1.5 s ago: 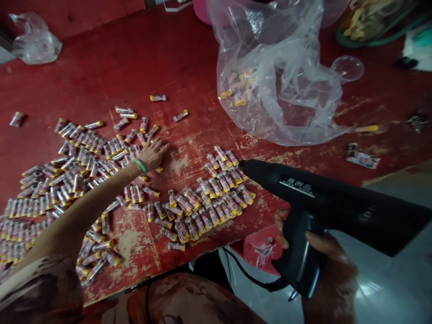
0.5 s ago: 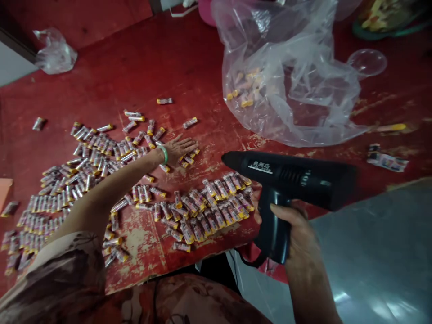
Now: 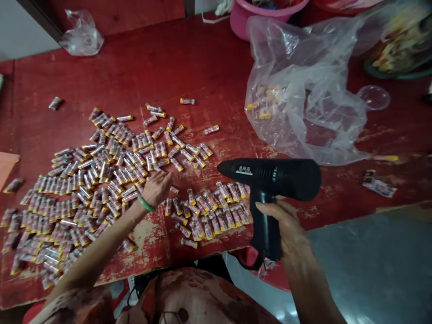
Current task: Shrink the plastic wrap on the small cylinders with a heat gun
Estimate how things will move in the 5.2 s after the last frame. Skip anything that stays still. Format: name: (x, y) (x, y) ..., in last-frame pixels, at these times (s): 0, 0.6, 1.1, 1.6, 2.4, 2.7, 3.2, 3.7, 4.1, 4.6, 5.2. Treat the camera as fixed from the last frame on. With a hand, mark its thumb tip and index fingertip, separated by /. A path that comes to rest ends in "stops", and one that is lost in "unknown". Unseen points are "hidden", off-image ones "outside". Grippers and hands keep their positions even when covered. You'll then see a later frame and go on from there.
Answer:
black heat gun: (269, 180) (272, 208) (260, 230) (275, 250) (280, 283) (211, 224) (242, 198) (282, 259) (232, 240) (228, 256) (190, 233)
left hand: (170, 182)/(176, 169) (178, 206)/(179, 194) (177, 195)/(176, 185) (180, 205)/(181, 193) (151, 186)/(153, 179) (149, 201)/(152, 191) (185, 222)/(183, 210) (192, 212)/(190, 199) (173, 225)/(166, 209) (180, 232)/(181, 219) (193, 233)/(194, 220)
right hand: (253, 202)/(256, 200) (262, 230)/(258, 217) (246, 256)/(240, 242) (261, 272)/(253, 254) (251, 308)/(243, 281) (207, 252)/(201, 240) (233, 218)/(226, 210) (266, 288)/(258, 263) (226, 271)/(224, 260) (218, 291)/(220, 273) (188, 264)/(189, 255)

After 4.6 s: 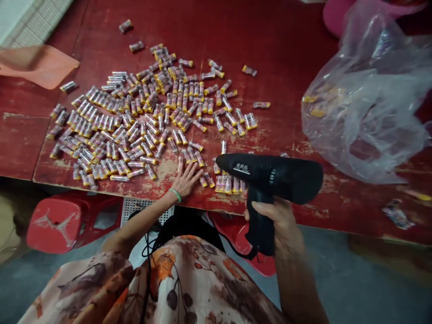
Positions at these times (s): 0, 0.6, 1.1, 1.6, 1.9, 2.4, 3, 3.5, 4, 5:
black heat gun: (269, 179) (238, 155) (256, 145) (278, 150) (293, 153) (310, 173) (274, 170) (265, 162) (249, 188) (271, 203)
batch of small wrapped cylinders with yellow caps: (233, 184) (233, 184) (233, 184) (233, 184) (233, 184) (250, 176) (252, 164) stops
left hand: (196, 181)/(202, 169) (208, 186)/(213, 176) (190, 171)/(193, 161) (224, 156)/(228, 146) (209, 149)/(214, 140) (241, 176)/(246, 167) (210, 165)/(212, 149) (211, 192)/(207, 175) (204, 191)/(194, 173) (205, 199)/(208, 194)
right hand: (252, 200)/(248, 197) (229, 176)/(225, 176) (241, 163)/(236, 161) unknown

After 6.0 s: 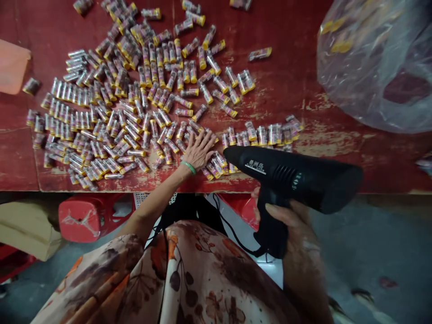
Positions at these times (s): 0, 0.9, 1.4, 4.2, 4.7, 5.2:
black heat gun: (286, 180) (308, 191) (273, 184) (333, 200) (297, 217) (282, 201)
batch of small wrapped cylinders with yellow caps: (253, 140) (258, 145) (263, 142) stops
left hand: (213, 151)/(217, 136) (220, 176)/(225, 160) (208, 166)/(203, 148) unknown

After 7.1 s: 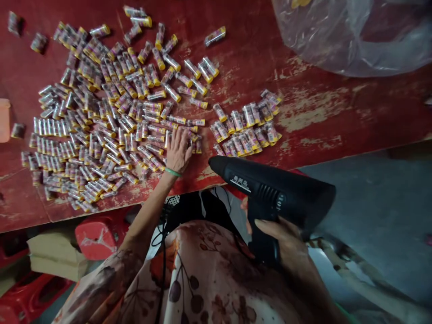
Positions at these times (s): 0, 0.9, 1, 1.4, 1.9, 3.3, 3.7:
black heat gun: hidden (211, 187) (235, 188) (326, 213) (326, 205) (335, 210) (306, 210)
left hand: (189, 148)/(183, 134) (163, 178)/(151, 168) (165, 176)/(153, 166) (206, 138)/(205, 124) (191, 135)/(196, 122) (217, 160)/(224, 151) (215, 163)/(215, 146)

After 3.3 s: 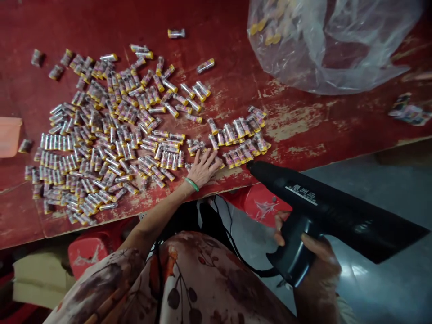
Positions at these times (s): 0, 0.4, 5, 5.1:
black heat gun: (321, 210) (295, 210) (305, 183) (302, 165)
batch of small wrapped cylinders with yellow caps: (238, 140) (235, 140) (228, 142) (230, 144)
left hand: (214, 169)/(220, 161) (212, 172)/(211, 156) (197, 166)/(199, 155) (209, 161)/(209, 148)
right hand: (297, 229)/(285, 216) (274, 231)/(268, 220) (281, 208)/(275, 201) (279, 193)/(273, 184)

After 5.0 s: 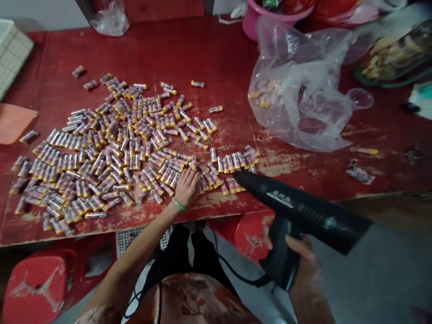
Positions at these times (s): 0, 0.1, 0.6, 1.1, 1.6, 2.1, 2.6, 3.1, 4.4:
black heat gun: (296, 212) (294, 197) (257, 184) (305, 198) (301, 231) (337, 228) (343, 236) (312, 210) (334, 178)
batch of small wrapped cylinders with yellow caps: (229, 170) (231, 172) (233, 172) (233, 172) (233, 172) (236, 167) (235, 165) (233, 160) (230, 159)
left hand: (200, 187)/(202, 177) (211, 185)/(212, 172) (192, 182)/(196, 169) (184, 189)/(188, 179) (210, 155)/(212, 147) (236, 197)/(239, 181) (236, 188)/(248, 179) (225, 185)/(229, 172) (251, 161)/(255, 151)
right hand: (277, 233)/(272, 227) (276, 218)/(270, 210) (242, 201)/(237, 199) (279, 213)/(273, 208) (281, 246)/(275, 239) (313, 243)/(304, 234) (320, 248)/(312, 241) (302, 226)/(292, 220) (316, 190)/(309, 190)

